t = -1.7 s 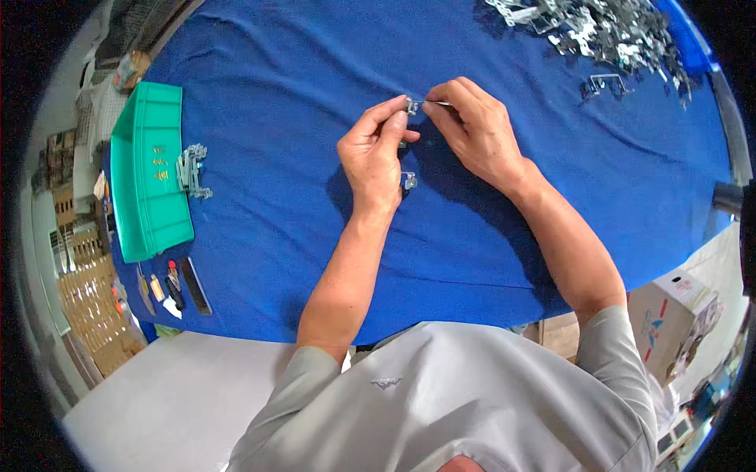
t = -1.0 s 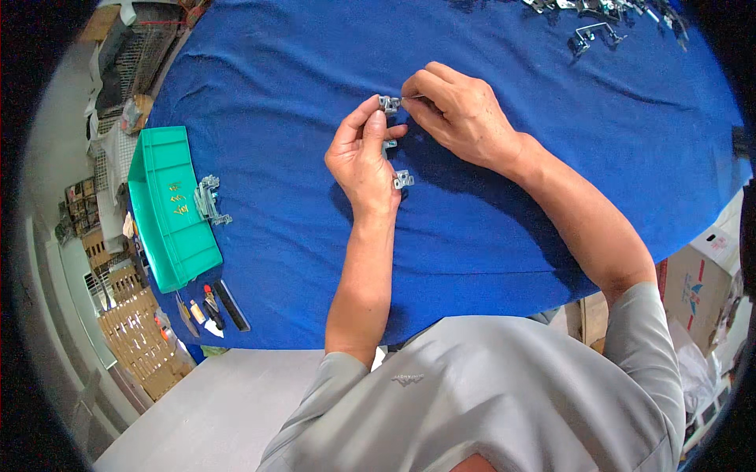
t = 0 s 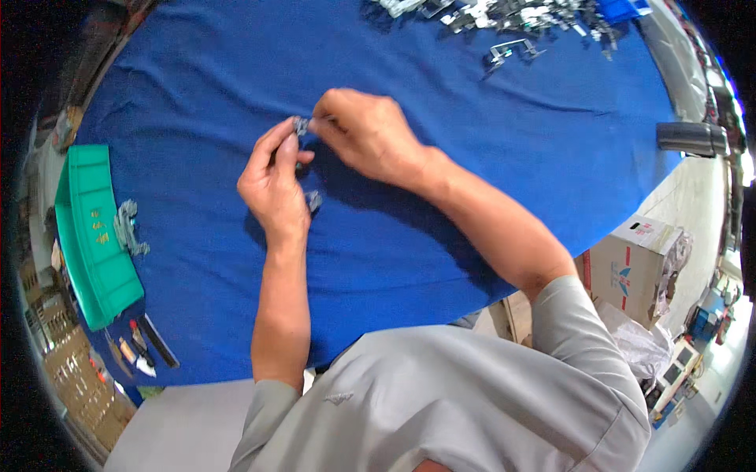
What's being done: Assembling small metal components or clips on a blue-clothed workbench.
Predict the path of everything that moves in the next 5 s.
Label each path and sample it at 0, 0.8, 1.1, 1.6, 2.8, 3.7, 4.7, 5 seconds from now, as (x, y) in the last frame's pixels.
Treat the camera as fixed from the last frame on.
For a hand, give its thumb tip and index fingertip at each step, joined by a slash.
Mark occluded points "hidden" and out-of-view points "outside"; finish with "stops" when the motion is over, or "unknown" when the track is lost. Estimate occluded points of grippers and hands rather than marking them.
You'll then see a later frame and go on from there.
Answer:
left hand: (292, 136)/(290, 120) (290, 123)/(290, 109) stops
right hand: (315, 124)/(328, 119) (314, 109)/(342, 110) (319, 105)/(348, 110) (318, 108)/(344, 109) (319, 108)/(342, 108) (319, 109)/(344, 111) (317, 110)/(336, 106) (315, 109)/(333, 103)

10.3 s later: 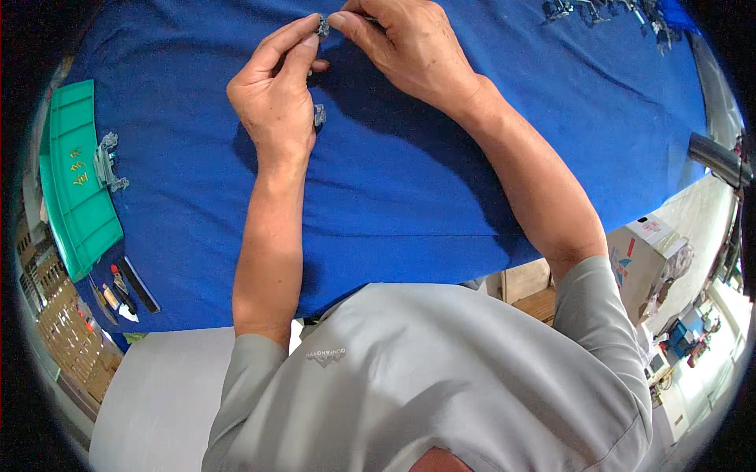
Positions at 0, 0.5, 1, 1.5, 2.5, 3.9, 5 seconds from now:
silver metal bracket: (312, 72) (316, 78) (327, 88) (404, 65) (304, 68) (311, 76) (312, 76)
thin metal hand tool: (360, 15) (344, 27) (342, 30) outside (370, 12) (355, 24) (361, 22)
left hand: (313, 36)/(310, 14) (309, 36)/(288, 1) (276, 40)/(282, 14) (293, 52)/(283, 9) (295, 29)/(295, 10) (308, 35)/(303, 21) (319, 34)/(309, 20)
right hand: (339, 19)/(358, 12) (331, 33)/(333, 22) (333, 41)/(344, 31) outside (353, 16)/(364, 12) (336, 32)/(347, 24) (334, 26)/(356, 21)

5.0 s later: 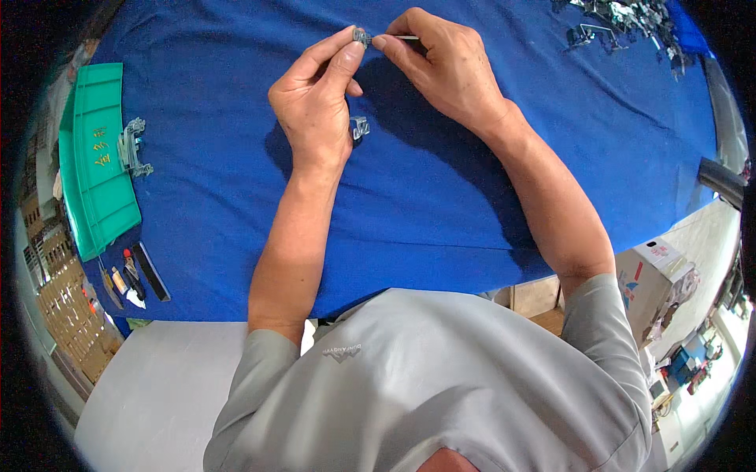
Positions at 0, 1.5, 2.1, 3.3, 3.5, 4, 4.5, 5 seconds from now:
right hand: (376, 39)/(396, 36) (383, 45)/(395, 36) (373, 39)/(396, 41) (375, 35)/(402, 42) (380, 39)/(408, 45) (378, 35)/(402, 41) (379, 43)/(405, 45) (376, 42)/(395, 36)

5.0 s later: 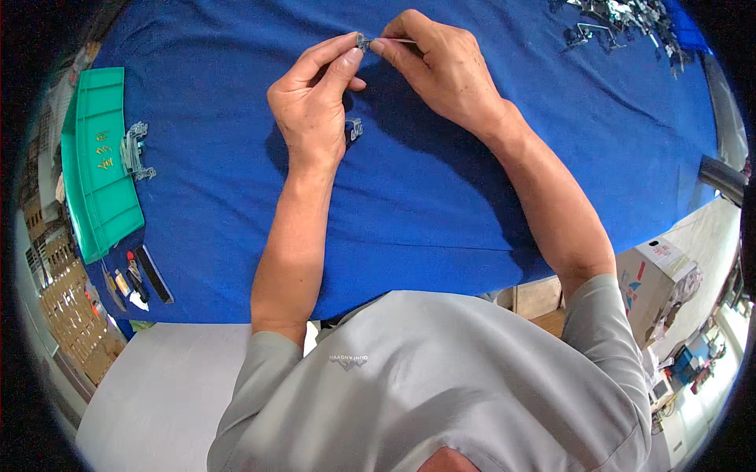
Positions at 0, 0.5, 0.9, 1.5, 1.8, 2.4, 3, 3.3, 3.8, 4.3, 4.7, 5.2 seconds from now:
thin metal hand tool: (399, 40) (401, 40) (399, 41) (399, 38) (395, 40) (397, 39) (396, 43) (395, 43) (398, 43) (395, 44) (398, 44) (419, 32)
right hand: (373, 45)/(392, 39) (375, 45)/(393, 41) (379, 52)/(397, 40) (375, 41)/(394, 38) (378, 42)/(396, 35) (375, 46)/(388, 34) (375, 47)/(390, 37) (371, 47)/(388, 37) (373, 52)/(388, 40) (371, 49)/(394, 48) (372, 50)/(393, 44) (394, 35)/(407, 29)

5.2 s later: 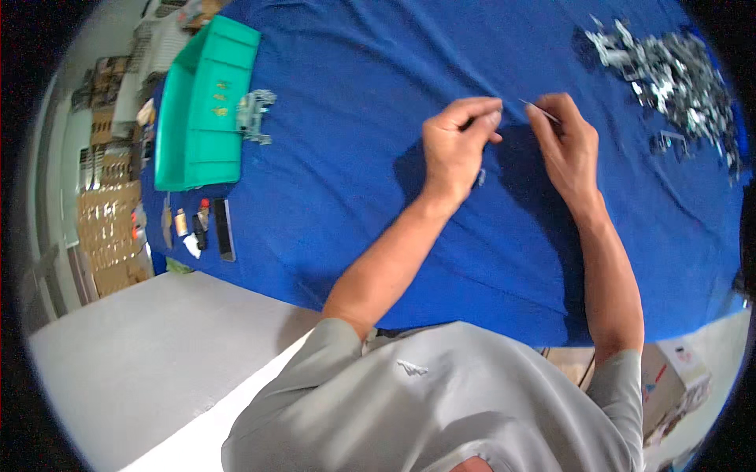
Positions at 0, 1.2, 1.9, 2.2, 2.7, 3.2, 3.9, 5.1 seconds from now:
thin metal hand tool: (547, 114) hidden (541, 128) (542, 127) (544, 122) (538, 123) (538, 121) (487, 116)
left hand: (496, 114)/(497, 101) (278, 89)/(270, 80) (222, 211)/(208, 210) (238, 212)/(214, 206) (238, 215)/(217, 201) (277, 191)/(262, 180) (510, 61)/(506, 62) (469, 57)/(469, 50)
right hand: (529, 111)/(538, 108) (502, 128)/(513, 130) (522, 123)/(530, 121) (523, 120)/(531, 118) (522, 115)/(531, 115) (521, 119)/(529, 118) (521, 122)/(528, 118) unknown

